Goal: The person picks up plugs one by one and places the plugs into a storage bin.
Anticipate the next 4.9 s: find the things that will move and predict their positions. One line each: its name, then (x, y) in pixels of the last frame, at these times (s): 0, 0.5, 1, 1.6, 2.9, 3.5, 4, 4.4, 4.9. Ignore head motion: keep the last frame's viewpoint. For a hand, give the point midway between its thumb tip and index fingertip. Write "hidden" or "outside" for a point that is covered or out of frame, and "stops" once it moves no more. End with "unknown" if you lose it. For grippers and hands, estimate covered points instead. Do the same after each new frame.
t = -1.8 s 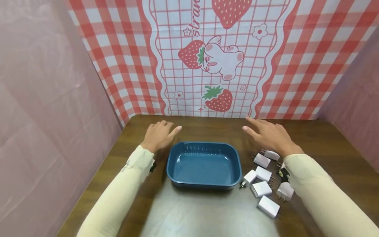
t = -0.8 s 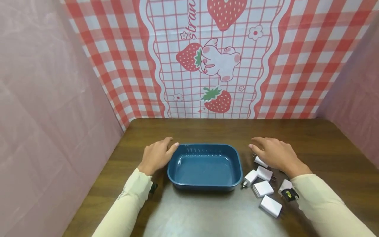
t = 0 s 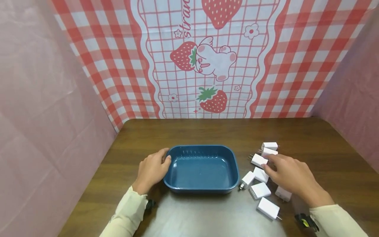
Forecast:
white plug: (283, 194) (283, 194) (283, 194) (283, 194) (285, 187) (280, 175) (268, 165) (246, 161) (223, 161)
right hand: (265, 162) (270, 175) (271, 179) (277, 184) (281, 183) (278, 173) (267, 163) (247, 160) (223, 160)

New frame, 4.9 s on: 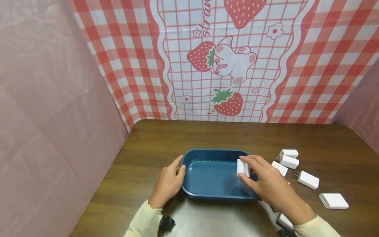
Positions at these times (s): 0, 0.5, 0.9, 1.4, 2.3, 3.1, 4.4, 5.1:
white plug: (243, 169) (227, 172) (216, 178) (207, 181) (204, 184) stops
right hand: (242, 167) (225, 171) (213, 177) (205, 180) (203, 182) (220, 174) (285, 182) (316, 188)

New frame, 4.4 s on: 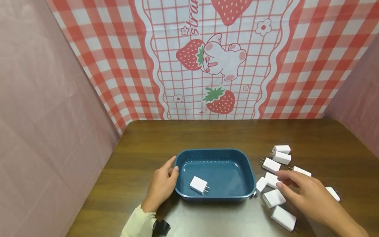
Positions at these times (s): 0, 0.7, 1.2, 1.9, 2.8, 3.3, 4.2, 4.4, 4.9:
white plug: (333, 194) (333, 194) (333, 194) (326, 195) (325, 194) (323, 195) (322, 193) (320, 190) (309, 184)
right hand: (278, 179) (308, 184) (323, 187) (328, 192) (323, 193) (321, 192) (317, 186) (315, 184) (304, 177)

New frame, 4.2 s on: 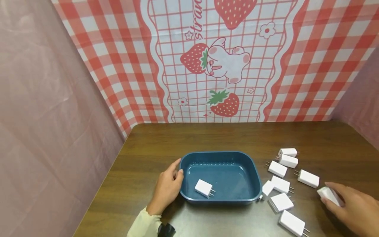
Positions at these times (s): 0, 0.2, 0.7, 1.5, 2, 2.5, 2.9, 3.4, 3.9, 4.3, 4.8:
white plug: (330, 196) (327, 194) (314, 187) (295, 175) (283, 170) (269, 165) (248, 163) (228, 168) (216, 172) (210, 173) (208, 173)
right hand: (325, 189) (323, 188) (312, 181) (294, 174) (284, 171) (270, 165) (251, 164) (229, 168) (218, 172) (211, 172) (209, 170)

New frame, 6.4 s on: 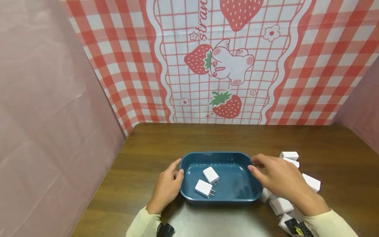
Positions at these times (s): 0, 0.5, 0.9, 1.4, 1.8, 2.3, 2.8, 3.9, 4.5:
right hand: (252, 165) (273, 172) (290, 178) (306, 181) (311, 184) (312, 184) (310, 183) (309, 182) (308, 180)

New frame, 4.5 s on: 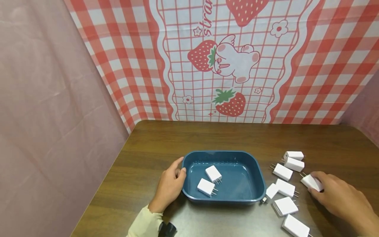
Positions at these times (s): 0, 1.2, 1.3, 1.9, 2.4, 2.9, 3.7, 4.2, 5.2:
white plug: (312, 183) (317, 177) (316, 176) (306, 170) (296, 168) (277, 168) (246, 172) (236, 170) (210, 164)
right hand: (313, 181) (319, 174) (318, 175) (307, 170) (297, 169) (280, 168) (249, 173) (239, 171) (212, 165)

